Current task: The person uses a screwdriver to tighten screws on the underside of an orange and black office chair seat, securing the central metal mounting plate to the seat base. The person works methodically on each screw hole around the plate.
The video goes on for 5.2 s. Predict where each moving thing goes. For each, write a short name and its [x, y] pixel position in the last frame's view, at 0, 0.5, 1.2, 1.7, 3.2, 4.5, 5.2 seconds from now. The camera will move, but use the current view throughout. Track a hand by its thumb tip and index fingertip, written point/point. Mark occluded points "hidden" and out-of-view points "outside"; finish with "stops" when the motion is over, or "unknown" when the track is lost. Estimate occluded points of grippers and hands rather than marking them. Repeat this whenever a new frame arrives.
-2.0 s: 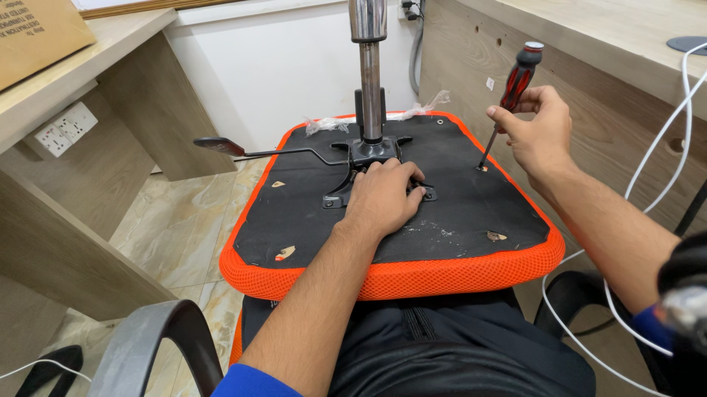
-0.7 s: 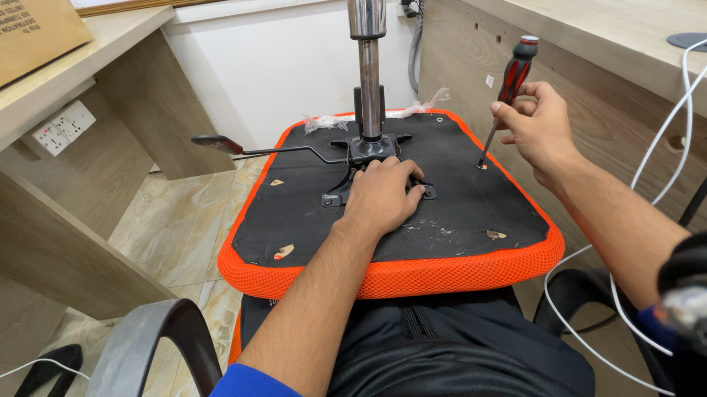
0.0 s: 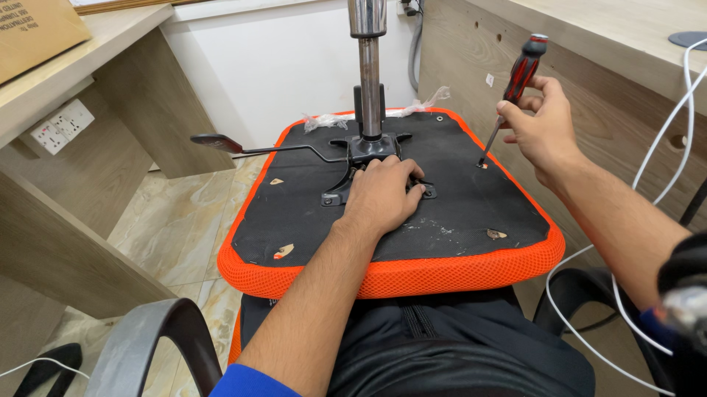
red and black screwdriver: [513, 94] [511, 95] [513, 96] [512, 96] [501, 95] stops
left hand: [420, 191]/[417, 179] [421, 191]/[418, 180] [420, 191]/[417, 179] [420, 192]/[416, 180] [420, 191]/[416, 180] [388, 178]/[348, 157] [405, 184]/[364, 161]
right hand: [501, 107]/[523, 83] [498, 103]/[517, 89] [497, 106]/[511, 90] [498, 103]/[518, 93] [494, 97]/[501, 89] [494, 103]/[506, 93] [490, 105]/[509, 90]

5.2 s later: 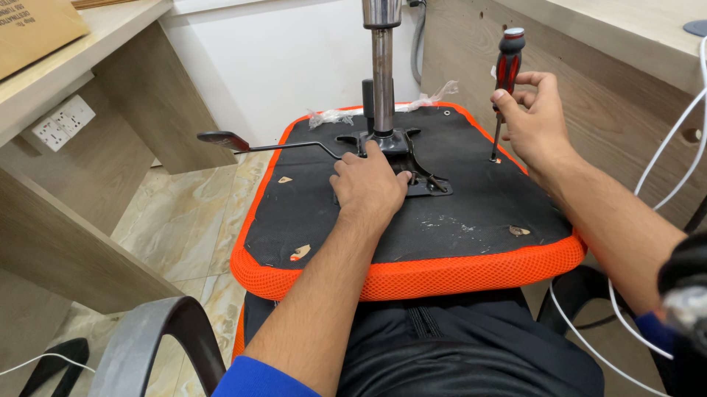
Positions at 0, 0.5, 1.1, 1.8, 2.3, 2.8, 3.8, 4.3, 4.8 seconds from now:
red and black screwdriver: [504, 87] [509, 86] [516, 86] [516, 86] [513, 86] [526, 87] [525, 92] [535, 88] [523, 88]
left hand: [409, 177]/[367, 154] [418, 178]/[376, 152] [407, 174]/[373, 149] [443, 182]/[424, 158] [441, 184]/[423, 159] stops
right hand: [497, 97]/[517, 81] [504, 95]/[522, 80] [502, 101]/[525, 86] [502, 104]/[519, 87] [506, 106]/[522, 84] [512, 98]/[530, 80] [508, 104]/[532, 84] [522, 104]/[544, 77] [511, 89]/[522, 85]

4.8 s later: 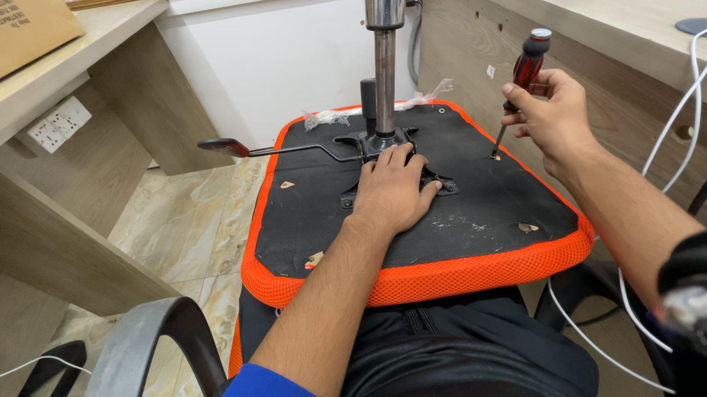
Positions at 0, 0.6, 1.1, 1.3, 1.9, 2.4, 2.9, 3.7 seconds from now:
left hand: [436, 186]/[421, 162] [459, 181]/[437, 167] [454, 185]/[436, 173] [455, 185]/[436, 173] [454, 188]/[436, 173] stops
right hand: [508, 88]/[519, 84] [505, 90]/[514, 85] [513, 87]/[538, 77] [527, 82]/[550, 71] [528, 85]/[542, 72] [519, 87]/[537, 79] [511, 93]/[525, 84] [512, 97]/[529, 87]

